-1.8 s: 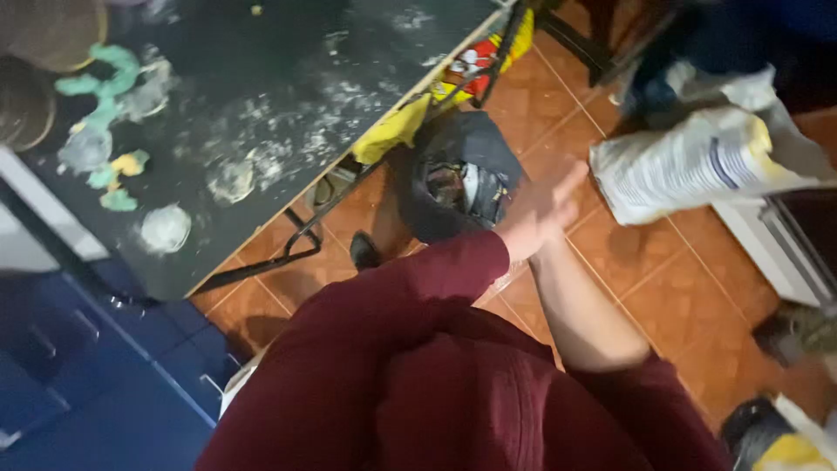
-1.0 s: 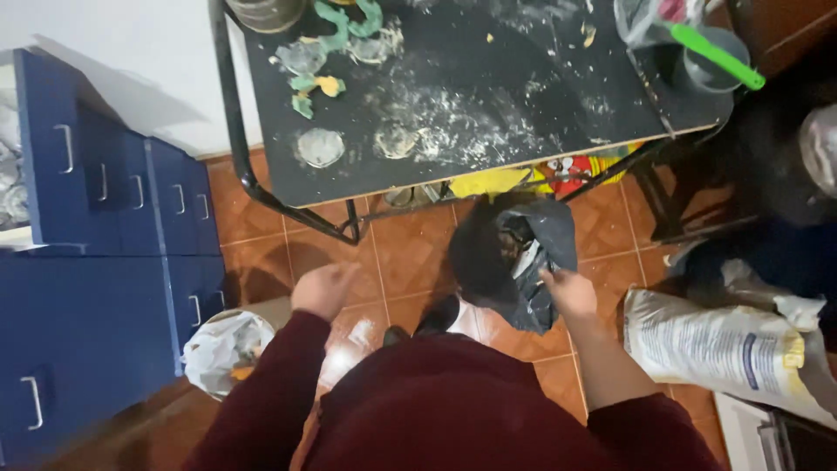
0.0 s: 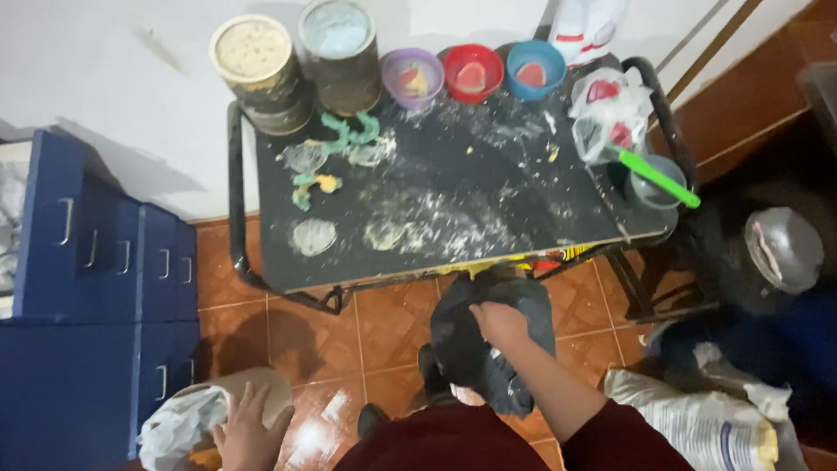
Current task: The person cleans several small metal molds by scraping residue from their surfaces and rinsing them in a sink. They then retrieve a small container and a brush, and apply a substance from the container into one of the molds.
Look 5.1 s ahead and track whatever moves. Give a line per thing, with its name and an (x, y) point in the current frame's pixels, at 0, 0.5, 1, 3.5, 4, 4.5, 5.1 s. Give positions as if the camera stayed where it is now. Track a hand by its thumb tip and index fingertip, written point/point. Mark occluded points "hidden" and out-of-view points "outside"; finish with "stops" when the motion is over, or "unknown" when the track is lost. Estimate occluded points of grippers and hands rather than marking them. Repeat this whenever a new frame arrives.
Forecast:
black plastic trash bag: (494, 340) (501, 333) (497, 332) (480, 331) stops
left hand: (292, 412)/(265, 384) (326, 401)/(299, 376) (342, 384)/(317, 362) unknown
right hand: (472, 307)/(485, 317) (477, 313)/(477, 287) (457, 307)/(455, 281) (599, 80)/(573, 71) (595, 105)/(576, 101) (533, 169)/(535, 162) (337, 354)/(325, 366)

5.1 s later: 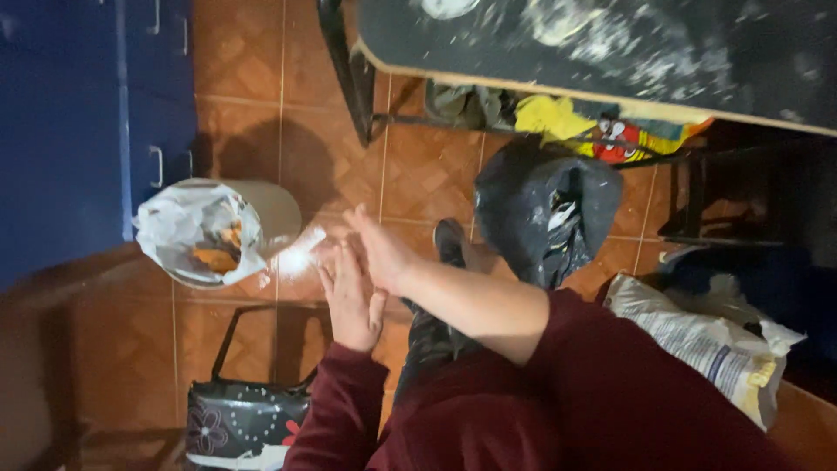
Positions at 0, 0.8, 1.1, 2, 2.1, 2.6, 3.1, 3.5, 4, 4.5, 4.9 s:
brass screw clamp: hidden hidden hidden (557, 132) (544, 96) (514, 100) (520, 93) (505, 112) (513, 102) (526, 84) (528, 84)
brass mold upper half: hidden hidden hidden (541, 114) (550, 111) (530, 116) (530, 115) (526, 127) (529, 120) (523, 114) (519, 109)
left hand: (380, 287)/(342, 245) (378, 280)/(365, 269) (383, 282)/(370, 269) (516, 198)/(506, 132) (532, 166)/(523, 75) (518, 124)/(531, 63) (524, 120)/(528, 69) (520, 120)/(525, 81) (519, 120)/(521, 80) (527, 118)/(528, 69) (533, 112)/(530, 79)
right hand: (365, 212)/(344, 220) (511, 97)/(517, 90) (528, 114)/(532, 103) (583, 132)/(591, 122) (563, 104)/(571, 95) (557, 101)/(543, 85) (534, 30)/(543, 32) (499, 88)/(539, 93) (513, 81)/(527, 68) (546, 136)/(566, 122) (497, 166)/(575, 56)

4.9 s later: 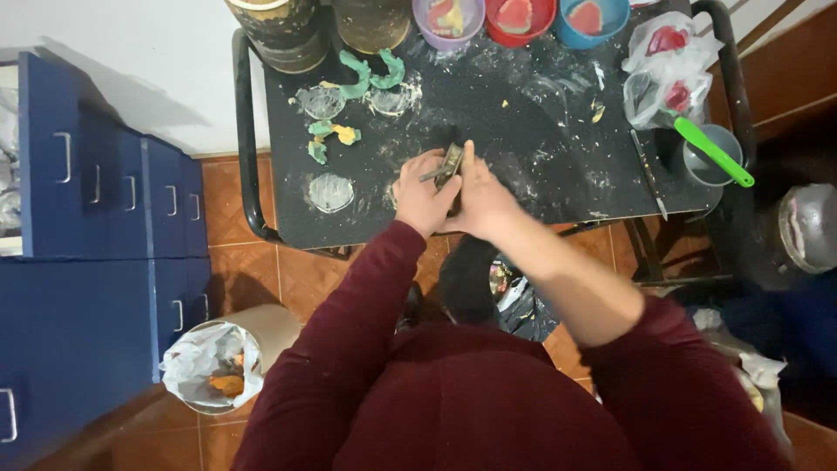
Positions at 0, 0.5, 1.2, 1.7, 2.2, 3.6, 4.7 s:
brass screw clamp: (449, 165) (342, 150) (406, 273) (579, 329) outside outside hidden
brass mold upper half: (447, 183) (441, 180) (628, 308) (732, 461) (813, 469) outside hidden
left hand: (458, 183)/(450, 161) (362, 164)/(353, 152) (410, 293)/(411, 264) (592, 327)/(575, 305) outside outside (761, 357)/(746, 345)
right hand: (443, 226)/(475, 141) (453, 215)/(447, 147) (652, 331)/(634, 287) outside/(752, 454) outside outside outside/(834, 312)

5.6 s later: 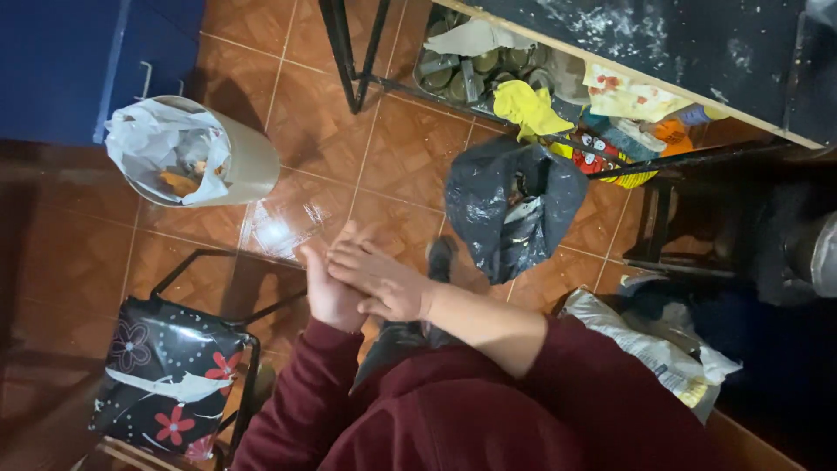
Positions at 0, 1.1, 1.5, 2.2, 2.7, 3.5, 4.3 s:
gray steel screw clamp: hidden hidden (681, 135) (715, 61) (695, 79) (704, 71) outside
small brass mold upper half: hidden hidden (641, 131) (682, 111) (712, 97) (710, 97) (706, 58)
left hand: (303, 247)/(356, 226) (344, 207)/(334, 189) (479, 133)/(482, 107) (695, 110)/(725, 23) (690, 99)/(720, 35) (687, 103)/(716, 34) outside
right hand: (351, 301)/(332, 260) (470, 141)/(478, 124) (724, 125)/(705, 153) (686, 73)/(695, 101) outside/(762, 36) (712, 133)/(773, 78) (670, 110)/(750, 31)

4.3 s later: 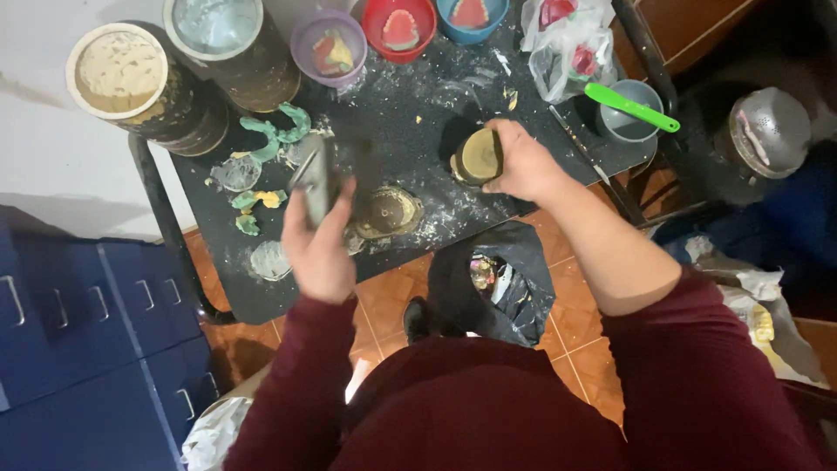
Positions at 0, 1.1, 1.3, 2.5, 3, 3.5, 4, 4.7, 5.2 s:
gray steel screw clamp: (318, 181) (618, 312) (732, 326) outside outside outside hidden hidden hidden
small brass mold upper half: (479, 156) (749, 385) (815, 412) outside outside outside hidden hidden hidden
left hand: (342, 203)/(320, 167) (611, 333)/(594, 290) (731, 350)/(718, 305) outside outside outside (756, 317)/(740, 296) (462, 465)/(454, 462) (412, 444)/(403, 435)
right hand: (487, 191)/(489, 125) (747, 384)/(740, 367) (804, 413)/(792, 400) outside outside outside outside (502, 331)/(514, 329) (457, 188)/(457, 189)

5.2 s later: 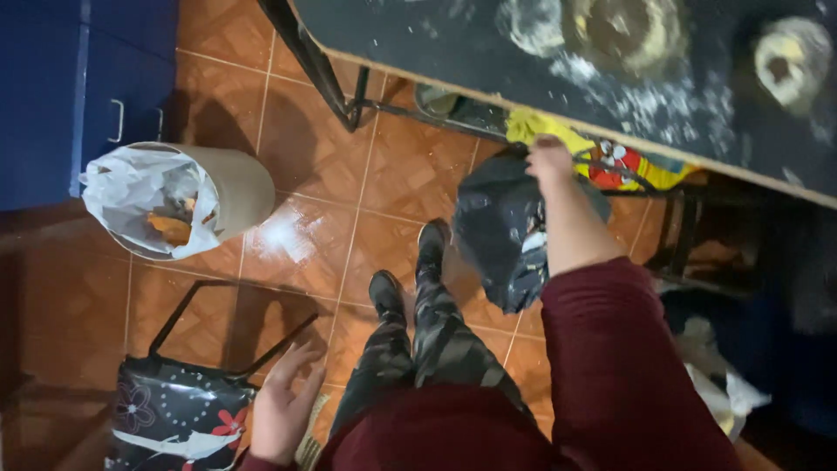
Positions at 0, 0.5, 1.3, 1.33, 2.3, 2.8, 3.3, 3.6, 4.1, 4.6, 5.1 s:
dark metal screw clamp: hidden hidden (570, 268) (573, 268) (432, 61) (452, 94) (431, 117) (439, 101) (458, 83) (424, 86) (336, 64)
closed brass mold: hidden hidden (565, 281) (567, 278) (471, 84) (472, 121) (472, 128) (471, 131) (463, 126) (454, 121) (671, 9)
left hand: (319, 374)/(315, 358) (363, 321)/(356, 310) (426, 303)/(423, 280) (430, 302)/(430, 277) (444, 128)/(429, 28) (441, 133)/(477, 36) (455, 132)/(463, 103) (452, 131)/(468, 79) (458, 108)/(458, 61) (433, 108)/(432, 71) (337, 99)/(329, 64)
right hand: (529, 147)/(528, 148) (511, 101)/(512, 98) (624, 267)/(611, 288) (626, 272)/(610, 290) (383, 101)/(435, 114) (500, 91)/(502, 58) (417, 44)/(484, 87) (444, 18)/(497, 62) (423, 157)/(531, 28) (436, 187)/(526, 45) (652, 87)/outside

